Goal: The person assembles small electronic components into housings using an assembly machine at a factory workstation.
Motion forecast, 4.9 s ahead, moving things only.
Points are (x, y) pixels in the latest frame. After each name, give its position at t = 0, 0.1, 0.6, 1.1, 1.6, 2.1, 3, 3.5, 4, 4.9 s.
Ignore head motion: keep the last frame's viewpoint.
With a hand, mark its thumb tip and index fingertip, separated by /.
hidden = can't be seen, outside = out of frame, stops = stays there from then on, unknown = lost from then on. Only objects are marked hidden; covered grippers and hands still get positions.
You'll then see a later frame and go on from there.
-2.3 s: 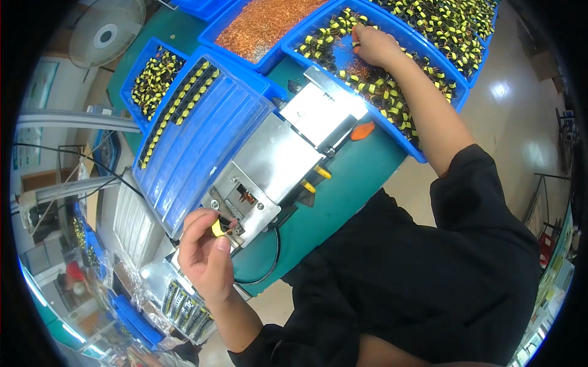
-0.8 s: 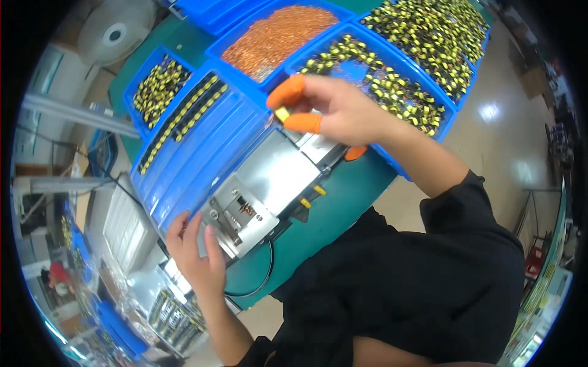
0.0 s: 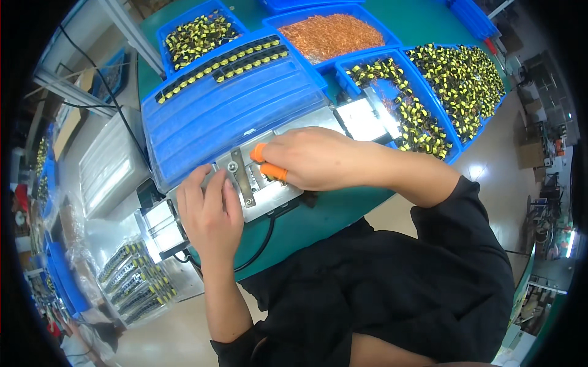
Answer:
small yellow and black component: (268, 174) (269, 173) (270, 173) (268, 169) (266, 170) (259, 177) (248, 178) (182, 92) (204, 80) (210, 83)
small yellow and black component: hidden hidden hidden hidden hidden hidden hidden (391, 89) (384, 67) hidden
left hand: (224, 185)/(220, 173) (223, 185)/(220, 173) (224, 183)/(222, 172) (225, 184)/(221, 172) (226, 183)/(223, 172) (245, 193)/(241, 175) (258, 180)/(244, 169) (190, 94)/(184, 81) (207, 86)/(201, 72) (226, 175)/(222, 163)
right hand: (273, 171)/(270, 159) (280, 174)/(275, 163) (281, 175)/(272, 172) (276, 170)/(264, 163) (281, 174)/(262, 162) (272, 177)/(257, 164) (397, 99)/(394, 94) (386, 96)/(387, 87) (389, 74)/(384, 67) (267, 169)/(271, 163)

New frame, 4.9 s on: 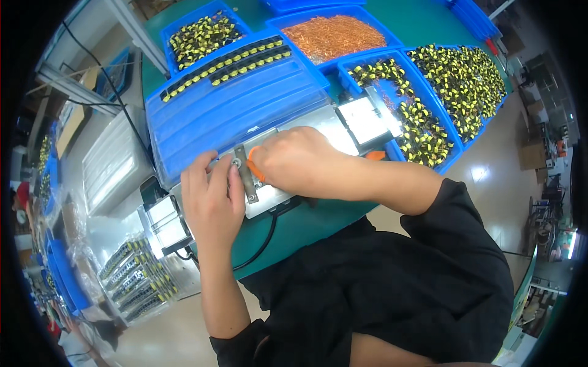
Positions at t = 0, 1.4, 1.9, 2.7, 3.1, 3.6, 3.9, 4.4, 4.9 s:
small yellow and black component: hidden hidden (261, 170) (260, 168) (249, 173) (219, 178) (234, 177) (190, 114) (193, 91)
small yellow and black component: hidden hidden hidden hidden hidden hidden (395, 79) (386, 74) (384, 73)
left hand: (231, 170)/(228, 159) (237, 173)/(234, 159) (252, 187)/(255, 171) (249, 186)/(254, 173) (250, 180)/(248, 161) (210, 192)/(206, 162) (228, 195)/(220, 167) (192, 119)/(183, 100) (193, 97)/(190, 82)
right hand: (271, 165)/(276, 160) (269, 176)/(262, 162) (350, 79)/(345, 63) (396, 70)/(394, 64) (396, 88)/(393, 82) (395, 96)/(394, 88) (391, 84)/(389, 74) (387, 78)/(383, 65) (385, 79)/(382, 68)

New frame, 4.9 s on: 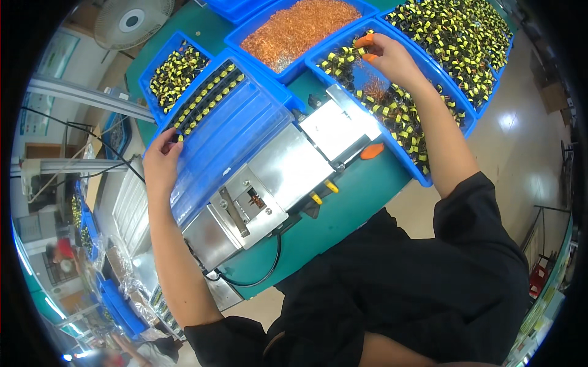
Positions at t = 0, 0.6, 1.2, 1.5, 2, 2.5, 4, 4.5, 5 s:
small yellow and black component: (177, 138) (182, 133) (178, 121) (155, 149) (180, 197) (195, 225) (320, 245) (311, 243) (314, 247)
yellow-handled pliers: (323, 193) (323, 193) (323, 193) (323, 193) (323, 193) (323, 193) (323, 193) (319, 191) (330, 211)
left hand: (178, 145)/(172, 130) (184, 138)/(176, 124) (180, 123)/(173, 114) (144, 157)/(153, 134) (164, 216)/(172, 182) (174, 245)/(192, 210) (320, 252)/(312, 236) (312, 249)/(308, 234) (315, 253)/(309, 237)
right hand: (364, 57)/(357, 45) (358, 52)/(353, 39) (356, 54)/(351, 42) (357, 54)/(352, 42) (356, 57)/(350, 44) (358, 63)/(359, 57) (362, 184)/(358, 179) (337, 193)/(336, 199) (371, 209)/(372, 202)

